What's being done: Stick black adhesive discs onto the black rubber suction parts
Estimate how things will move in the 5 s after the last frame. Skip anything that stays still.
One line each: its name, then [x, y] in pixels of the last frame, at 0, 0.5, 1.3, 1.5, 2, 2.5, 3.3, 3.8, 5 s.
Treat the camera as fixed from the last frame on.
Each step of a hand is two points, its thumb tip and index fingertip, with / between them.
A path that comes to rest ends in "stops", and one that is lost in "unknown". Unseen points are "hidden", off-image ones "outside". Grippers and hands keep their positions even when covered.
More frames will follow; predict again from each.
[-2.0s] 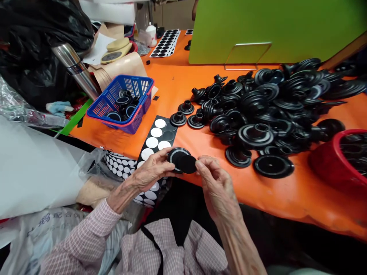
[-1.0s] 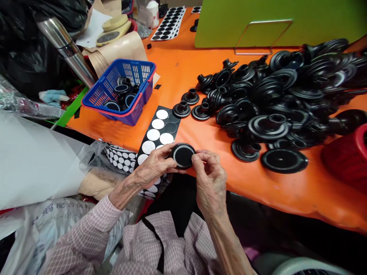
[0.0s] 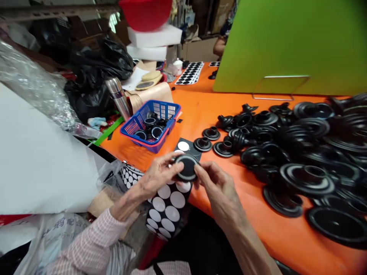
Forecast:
black rubber suction part: [186, 168] [156, 124] [156, 124] [156, 124] [156, 124] [156, 124] [156, 124] [156, 124] hidden
black adhesive disc: [186, 168] [156, 124] [156, 124] [156, 124] [156, 124] [156, 124] [156, 124] [156, 124] hidden
black rubber suction part: [202, 144] [202, 144] [202, 144] [202, 144] [206, 141] [208, 174] [209, 190] [206, 189] hidden
black adhesive disc: hidden hidden [212, 164] [203, 173] [227, 180] [233, 200] [211, 192] [208, 191] hidden
black backing strip with white circles: [170, 195] [174, 188] [174, 186] [171, 191] stops
left hand: [187, 160]/[185, 152] [184, 162]/[177, 155] [185, 156]/[178, 148] [200, 169]/[192, 167] [211, 143]/[214, 134] [208, 168]/[207, 168] [209, 198]/[216, 182] [208, 191]/[211, 180] [172, 152]/[168, 148]
right hand: [191, 160]/[191, 167] [194, 170]/[191, 162] [217, 164]/[210, 169] [207, 178]/[203, 173] [238, 183]/[233, 187] [247, 202]/[245, 204] [225, 193]/[221, 198] [222, 192]/[219, 197] [188, 141]/[186, 142]

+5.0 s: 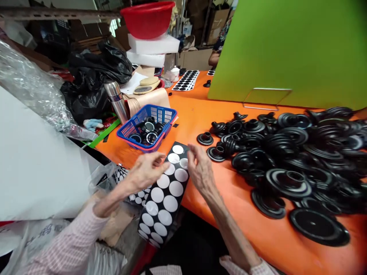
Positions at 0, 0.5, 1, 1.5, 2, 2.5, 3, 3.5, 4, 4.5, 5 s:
black rubber suction part: [217, 153] [217, 153] [217, 153] [217, 153] [218, 154] [218, 133] [202, 176] [202, 188] [201, 187] [201, 186] [198, 186]
black adhesive disc: hidden hidden hidden hidden [233, 189] [232, 198] [228, 195] [206, 189] [204, 188] [203, 187] [200, 187]
black backing strip with white circles: [165, 191] [175, 189] [177, 191] [180, 172] stops
left hand: [169, 156]/[165, 151] [191, 155]/[188, 155] [193, 155]/[193, 155] [212, 167]/[202, 166] [225, 154]/[227, 147] [221, 127]/[220, 131] [204, 176]/[207, 171] [203, 193]/[208, 178] [202, 193]/[208, 179] [203, 191]/[209, 181] [202, 186]/[203, 177]
right hand: [185, 145]/[183, 146] [196, 161]/[196, 153] [204, 155]/[197, 155] [214, 178]/[204, 172] [247, 189]/[240, 193] [241, 200]/[236, 197] [244, 195]/[238, 198] [219, 191]/[215, 193] [217, 190]/[213, 193] [215, 189]/[211, 192] [210, 189]/[213, 190]

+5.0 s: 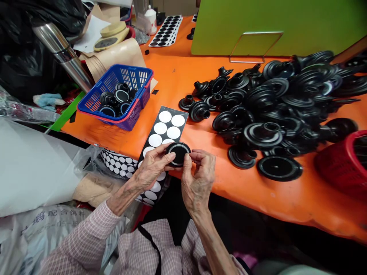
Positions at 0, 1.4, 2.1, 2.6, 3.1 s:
black rubber suction part: [178, 154] [170, 162] [171, 162] [171, 167] [161, 154]
left hand: [179, 152]/[181, 144] [162, 151]/[176, 152] [169, 167]/[172, 158] [168, 178]/[169, 159] [155, 151]/[164, 155]
right hand: [188, 155]/[191, 155] [174, 163]/[178, 160] [171, 172]/[180, 155] [170, 178]/[176, 162] [175, 161]/[171, 153]

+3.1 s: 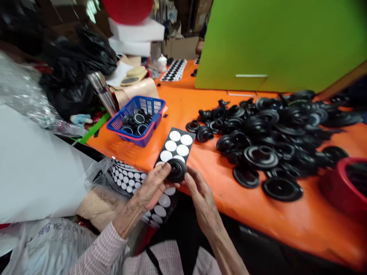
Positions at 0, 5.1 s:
right hand: [189, 177]/[184, 171] [117, 192]/[118, 196]

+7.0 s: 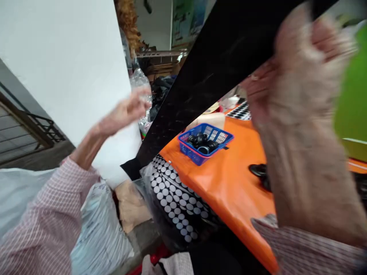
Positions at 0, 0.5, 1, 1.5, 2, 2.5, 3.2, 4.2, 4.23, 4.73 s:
long strip of black adhesive discs: [209, 73] [336, 101] [267, 145] [235, 164] [229, 164] [234, 161] [234, 161] [235, 161] [234, 162] [234, 166]
black rubber suction part: hidden hidden hidden [278, 178] [278, 181] [247, 191] [264, 207] [255, 181] stops
black rubber suction part: hidden hidden hidden hidden hidden hidden [263, 218] [283, 212] stops
left hand: [143, 101]/[152, 97] [198, 177]/[186, 182] unknown

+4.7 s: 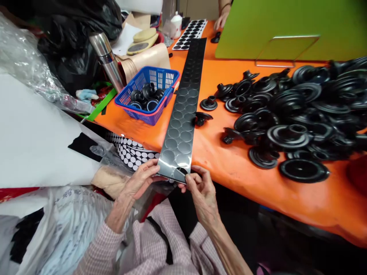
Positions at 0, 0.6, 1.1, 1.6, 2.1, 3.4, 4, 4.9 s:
long strip of black adhesive discs: [185, 111] [187, 104] [189, 100] [189, 105] stops
black rubber suction part: [201, 119] [201, 119] [201, 119] [209, 116] [207, 146] [204, 160] [199, 159] [142, 97]
black adhesive disc: hidden hidden [174, 155] [216, 157] [222, 171] [206, 161] [200, 160] hidden
left hand: [162, 166]/[166, 162] [168, 165]/[170, 162] [174, 155]/[170, 161] [216, 108]/[205, 116] [211, 144]/[207, 136] [206, 166]/[208, 151] [202, 159]/[197, 150] [144, 92]/[137, 85]
right hand: [188, 174]/[191, 169] [170, 163]/[169, 157] [182, 165]/[176, 156] [228, 158]/[220, 161] [237, 171]/[235, 156] [219, 160]/[213, 165] [211, 162]/[209, 166] [182, 115]/[181, 115]

